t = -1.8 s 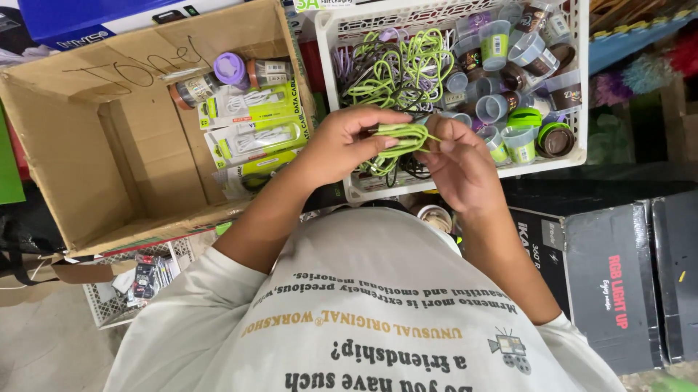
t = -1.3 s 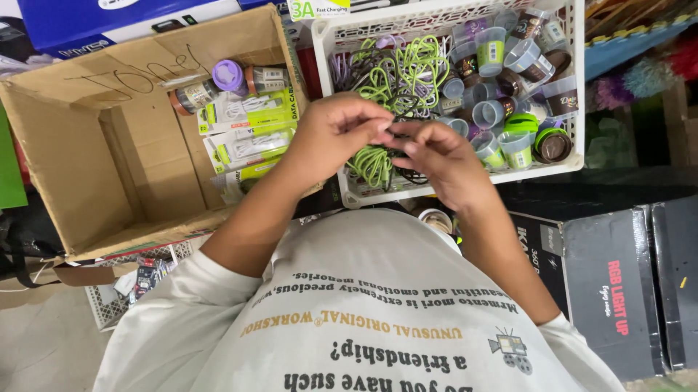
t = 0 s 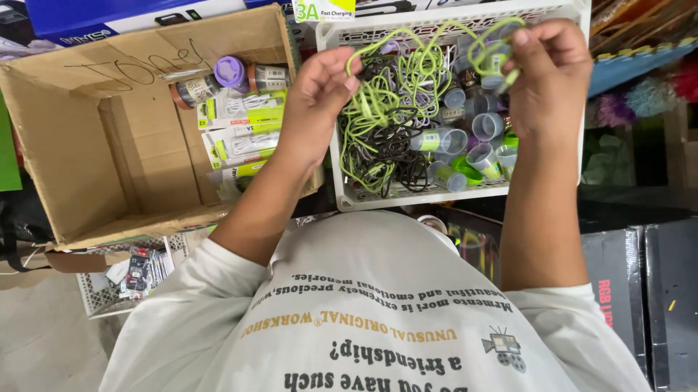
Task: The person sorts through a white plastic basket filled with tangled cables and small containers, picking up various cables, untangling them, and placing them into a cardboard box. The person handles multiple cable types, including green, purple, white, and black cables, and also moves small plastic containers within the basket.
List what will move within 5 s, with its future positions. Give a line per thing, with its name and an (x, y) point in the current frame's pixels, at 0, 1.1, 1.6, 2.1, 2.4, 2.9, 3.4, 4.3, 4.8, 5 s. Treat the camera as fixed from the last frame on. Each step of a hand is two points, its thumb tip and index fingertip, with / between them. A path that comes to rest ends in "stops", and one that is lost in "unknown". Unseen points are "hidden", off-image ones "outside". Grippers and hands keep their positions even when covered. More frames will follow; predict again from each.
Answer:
green cable: (420, 54) (365, 99) stops
clear cup with purple label: (234, 82) (234, 82) (234, 82) (234, 82) (230, 85) (217, 100) (257, 166) (417, 162) (394, 150) (386, 143)
purple lid: (229, 71) (229, 71) (229, 71) (229, 71) (226, 73) (221, 84) (260, 160) (444, 162) (522, 109) (523, 110)
left hand: (352, 83)/(350, 54) (286, 114)/(287, 101) (228, 117)/(229, 102) (218, 105)/(195, 67) (216, 105)/(204, 62) (207, 116)/(186, 64) (255, 197)/(261, 171) (433, 178)/(436, 158) (384, 131)/(385, 126) (370, 121)/(381, 126)

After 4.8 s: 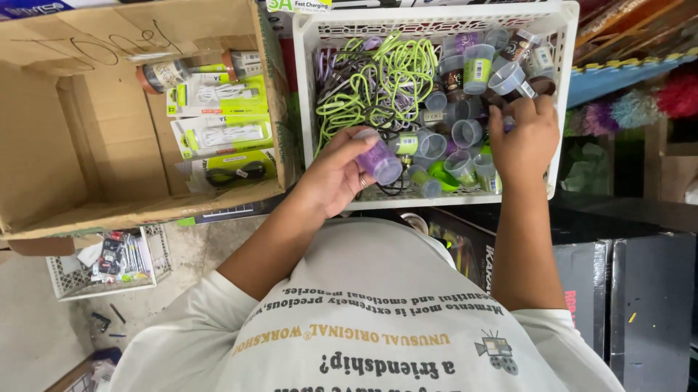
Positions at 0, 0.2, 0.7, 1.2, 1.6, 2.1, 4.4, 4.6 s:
clear cup with purple label: (377, 158) (370, 150) (415, 135) (439, 115) (435, 106) stops
purple cable: (371, 154) (360, 147) (360, 142) (370, 136) (387, 127) (391, 143) (369, 88) (369, 88)
left hand: (367, 139)/(369, 133) (354, 128)/(365, 133) (349, 130)/(351, 130) (360, 129)/(357, 142) (378, 141)/(383, 138) (374, 145)/(382, 151) (186, 114)/(200, 95) (163, 113)/(179, 101)
right hand: (497, 112)/(512, 115) (499, 104)/(516, 106) (417, 158)/(424, 119) (431, 139)/(441, 117) (393, 142)/(397, 132) (428, 153)/(428, 156) unknown

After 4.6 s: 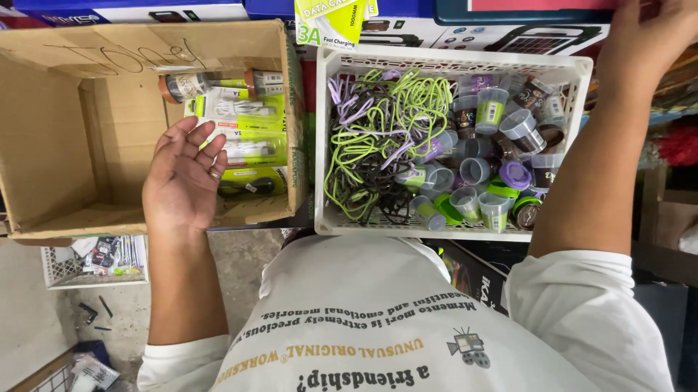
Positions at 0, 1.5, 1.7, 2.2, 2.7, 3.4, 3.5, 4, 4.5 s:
clear cup with beige label: (188, 85) (197, 89) (200, 91) (182, 107) (128, 155) (196, 223) (224, 218) (337, 198) (367, 188)
left hand: (174, 134)/(191, 122) (190, 104)/(188, 84) (195, 119)/(182, 89) (192, 137)/(186, 106) (134, 122)/(162, 117) (233, 253)/(246, 218) (254, 241)/(270, 211) (325, 177)/(332, 170) (340, 169)/(366, 171)
right hand: (622, 0)/outside (209, 145)/(201, 116) (208, 144)/(205, 115) (189, 138)/(177, 103) (127, 146)/(128, 135) (176, 211)/(198, 223) (217, 194)/(236, 211) (498, 132)/(493, 154) (551, 160)/(560, 153)

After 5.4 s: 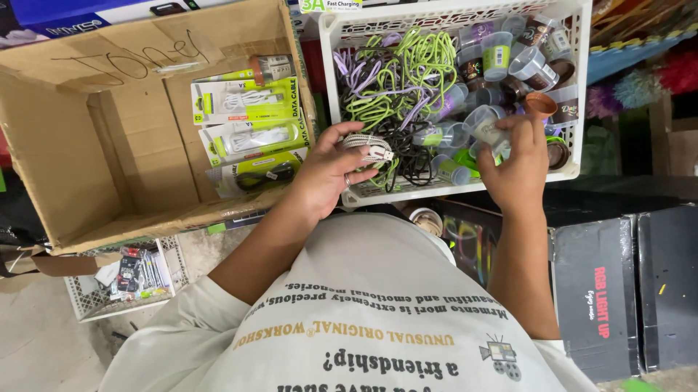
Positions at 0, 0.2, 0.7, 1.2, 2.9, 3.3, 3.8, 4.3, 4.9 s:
clear cup with beige label: (487, 127) (477, 144) (473, 140) stops
white braided cable: (369, 149) (369, 149) (376, 150) (390, 161) (365, 147) (383, 96) (449, 39) (433, 56) (422, 63)
left hand: (362, 151)/(363, 129) (371, 150)/(373, 133) (368, 129)/(387, 136) (383, 144)/(393, 149) (366, 146)/(369, 126) (377, 110)/(372, 105) (321, 99)/(335, 112) (303, 98)/(310, 83) (222, 122)/(217, 101)
right hand: (483, 150)/(496, 128) (478, 158)/(494, 139) (402, 165)/(401, 152) (388, 172)/(392, 161) unknown

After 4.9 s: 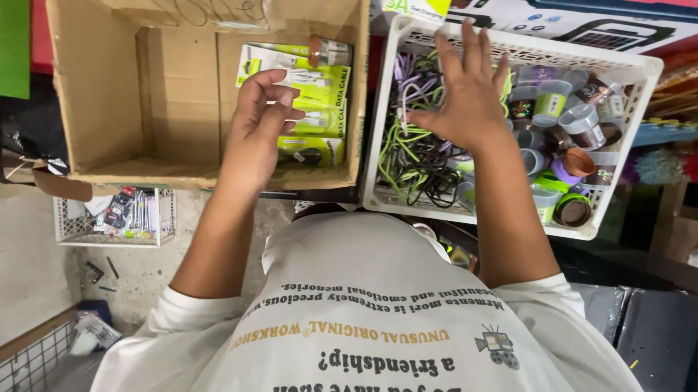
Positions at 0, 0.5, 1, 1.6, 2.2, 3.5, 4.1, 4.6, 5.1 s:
clear cup with beige label: (334, 52) (334, 52) (297, 55) (246, 59) (245, 135) (407, 155) (523, 173) (557, 144) (559, 145)
brown lid: (314, 50) (314, 50) (287, 47) (247, 44) (255, 132) hidden hidden hidden hidden
white braided cable: hidden hidden hidden hidden hidden (401, 151) (440, 170) (427, 160) (443, 157)
left hand: (285, 101)/(284, 78) (266, 147)/(264, 125) (271, 152)/(276, 136) (251, 111)/(226, 46) (245, 157)/(245, 110) (394, 132)/(408, 124) (440, 162)/(440, 155) (435, 154)/(439, 158) (434, 173)/(442, 147)
right hand: (411, 121)/(440, 35) (327, 113)/(322, 98) (305, 73)/(296, 53) (245, 65)/(237, 45) (223, 85)/(230, 99) (397, 183)/(424, 139) (525, 195)/(537, 167) (560, 149)/(588, 146) (553, 151)/(560, 147)

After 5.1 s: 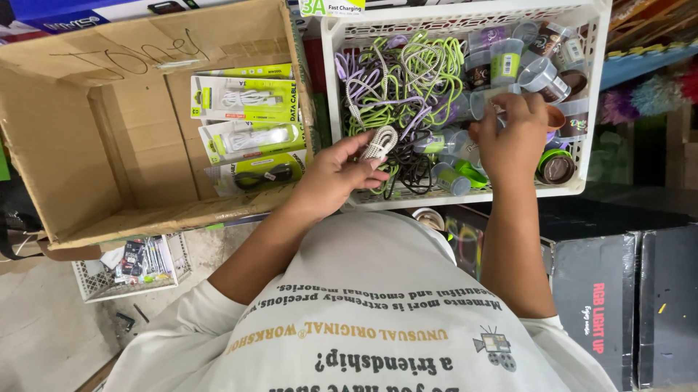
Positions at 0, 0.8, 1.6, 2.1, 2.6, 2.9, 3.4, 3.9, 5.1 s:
white braided cable: (380, 145) (378, 141) (410, 163) (609, 121) (442, 123) (420, 130) (412, 155) (403, 160) (395, 155)
left hand: (373, 163)/(377, 135) (377, 156)/(380, 134) (380, 157)/(393, 151) (352, 135)/(355, 114) (420, 150)/(420, 111) (401, 148)/(395, 148) (400, 149)/(387, 98) (388, 143)/(396, 131) (371, 148)/(378, 89)
right hand: (487, 111)/(491, 105) (385, 157)/(390, 151) (458, 152)/(457, 147) (656, 113)/(654, 116) (474, 116)/(481, 123) (470, 112)/(476, 121) (446, 113)/(452, 121) (456, 101)/(456, 104) (506, 0)/(512, 5)

